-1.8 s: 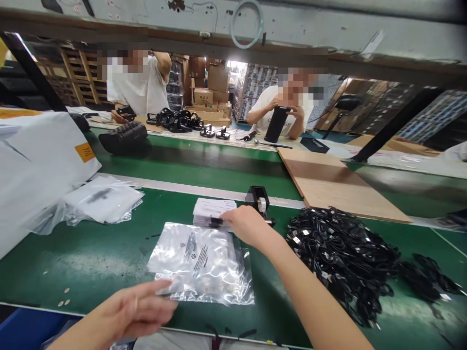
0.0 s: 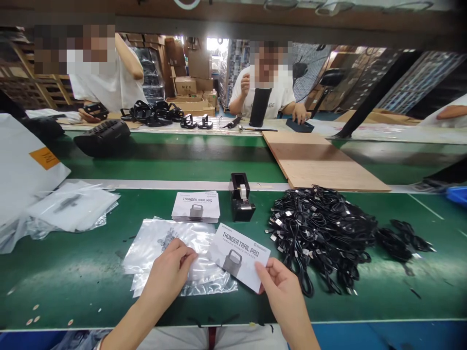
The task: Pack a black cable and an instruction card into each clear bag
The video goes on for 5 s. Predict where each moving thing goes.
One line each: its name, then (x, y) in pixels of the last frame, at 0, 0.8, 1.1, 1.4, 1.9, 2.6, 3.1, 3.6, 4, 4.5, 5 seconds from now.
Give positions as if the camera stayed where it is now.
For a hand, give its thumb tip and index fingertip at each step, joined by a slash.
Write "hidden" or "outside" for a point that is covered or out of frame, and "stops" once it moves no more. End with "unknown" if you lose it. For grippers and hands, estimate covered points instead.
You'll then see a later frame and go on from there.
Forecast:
white instruction card: (239, 257) (218, 274) (209, 271) (183, 252) (174, 250) (174, 250) (166, 246) (192, 272) (208, 282) (198, 266) (206, 257)
clear plastic bag: (171, 248) (169, 250) (168, 250) (168, 248) (168, 249) (170, 249) (166, 247) (195, 261) (209, 274) (199, 261) (206, 254)
coiled black cable: hidden hidden hidden hidden (296, 251) (214, 266) (193, 267) (190, 281) (192, 291) (198, 273) (206, 267)
left hand: (195, 252)/(196, 262) (198, 262)/(198, 262) (194, 256)/(195, 265) (198, 258)/(198, 268) (202, 252)/(199, 259) (203, 253)/(203, 263) (195, 244)/(196, 252) (175, 239)/(195, 211) (200, 244)/(197, 257) (178, 232)/(189, 229) (201, 238)/(198, 248)
right hand: (254, 260)/(259, 275) (233, 274)/(233, 287) (228, 271)/(230, 283) (202, 256)/(202, 260) (297, 237)/(304, 247) (222, 270)/(224, 281) (193, 276)/(188, 273) (192, 258)/(184, 269) (238, 277)/(230, 247) (230, 237)/(215, 237) (246, 199)/(248, 203)

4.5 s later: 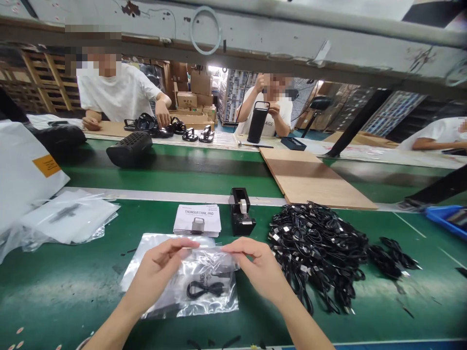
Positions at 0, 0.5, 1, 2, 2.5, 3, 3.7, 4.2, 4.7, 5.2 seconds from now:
white instruction card: (204, 282) (210, 273) (208, 266) hidden hidden hidden hidden hidden hidden hidden
clear plastic bag: (204, 277) (210, 270) (207, 263) hidden hidden hidden hidden hidden hidden hidden
coiled black cable: (205, 289) (211, 283) (210, 279) hidden hidden hidden hidden hidden hidden hidden
white instruction card: (198, 218) (198, 218) (198, 218) (194, 218) (170, 268) (248, 265) (248, 270) (255, 273) (247, 273) (240, 298)
clear plastic bag: (155, 255) (155, 255) (155, 255) (155, 255) (155, 255) (171, 262) (174, 260) stops
left hand: (186, 246)/(195, 244) (206, 253)/(202, 263) (204, 245)/(204, 252) unknown
right hand: (235, 252)/(220, 252) (249, 214)/(250, 218) (247, 232)/(248, 244) (207, 238)/(201, 220) (192, 265)/(187, 267) (263, 269)/(258, 268) (263, 275)/(259, 276) (270, 281)/(274, 297) (260, 280)/(256, 282) (252, 300)/(247, 300)

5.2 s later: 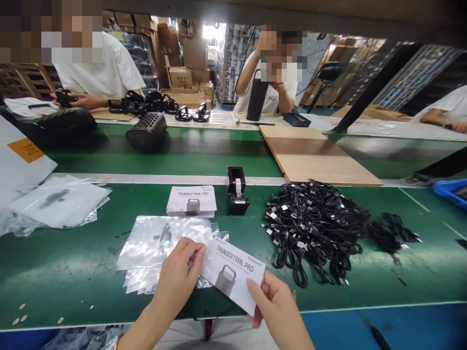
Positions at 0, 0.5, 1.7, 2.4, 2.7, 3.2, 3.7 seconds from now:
white instruction card: (232, 274) (230, 271) (175, 242) (177, 258) (179, 271) (204, 261) (202, 257)
clear plastic bag: (165, 243) (163, 244) (167, 244) (150, 245) (139, 285) (195, 258) (198, 254)
coiled black cable: hidden hidden (220, 258) (187, 258) (170, 282) (194, 269) (205, 268)
left hand: (203, 251)/(206, 255) (207, 257)/(207, 262) (203, 249)/(201, 258) (191, 231)/(189, 241) (157, 221)/(177, 200) (196, 239)/(195, 243) (186, 238)/(189, 244)
right hand: (244, 276)/(240, 275) (252, 273)/(250, 285) (233, 257)/(229, 264) (188, 264)/(184, 267) (165, 251)/(169, 255) (217, 270)/(220, 208) (230, 231)/(218, 234)

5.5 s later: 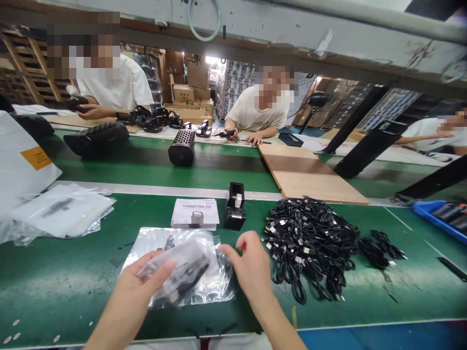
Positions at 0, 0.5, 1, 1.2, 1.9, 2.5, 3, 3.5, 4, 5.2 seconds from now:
white instruction card: (196, 212) (196, 212) (183, 222) (184, 267) (250, 262) (247, 269) (241, 287) (214, 270) (191, 252) hidden
clear plastic bag: (164, 245) (164, 245) (164, 245) (164, 245) (184, 255) (186, 257) (185, 257) (190, 258) stops
coiled black cable: hidden hidden hidden hidden hidden hidden hidden hidden (288, 252) (194, 263)
right hand: (221, 244)/(234, 243) (207, 231)/(203, 214) (196, 228)/(188, 232) (192, 284)/(192, 256) (263, 264)/(258, 258) (261, 273)/(254, 267) (253, 288)/(247, 288) (224, 281)/(220, 289) (299, 244)/(295, 241) (202, 276)/(196, 273)

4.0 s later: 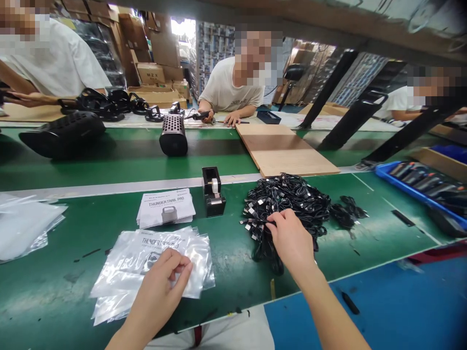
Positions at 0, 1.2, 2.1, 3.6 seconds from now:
white instruction card: (159, 253) hidden outside (180, 259)
clear plastic bag: (146, 264) (120, 278) hidden (162, 260)
coiled black cable: (264, 231) (150, 269) outside (176, 264)
left hand: (191, 265)/(190, 274) (166, 252)/(168, 259) outside/(173, 299) (156, 237)/(162, 234)
right hand: (274, 222)/(271, 220) (160, 282)/(155, 279) unknown

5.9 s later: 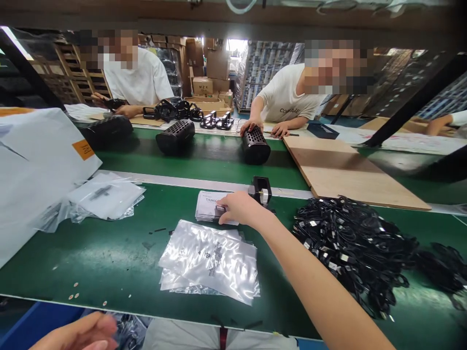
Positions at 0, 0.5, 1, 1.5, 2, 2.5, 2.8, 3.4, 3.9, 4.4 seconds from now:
white instruction card: (215, 205) (225, 252) (286, 274) (284, 279) (264, 287) (268, 276) (264, 292) (229, 256) (208, 242) (208, 242)
clear plastic bag: (208, 255) (208, 255) (202, 246) (203, 247) (203, 249) (201, 248) (202, 248) (206, 249) (201, 248) (201, 248)
coiled black cable: hidden hidden hidden hidden hidden hidden hidden hidden (321, 269) (248, 259)
right hand: (222, 222)/(222, 214) (236, 260)/(235, 236) (302, 271)/(288, 263) (300, 276)/(286, 266) (279, 281)/(269, 280) (281, 279)/(277, 293) (277, 289)/(274, 300) (248, 273)/(248, 280) (336, 264)/(314, 253) (261, 268)/(257, 267)

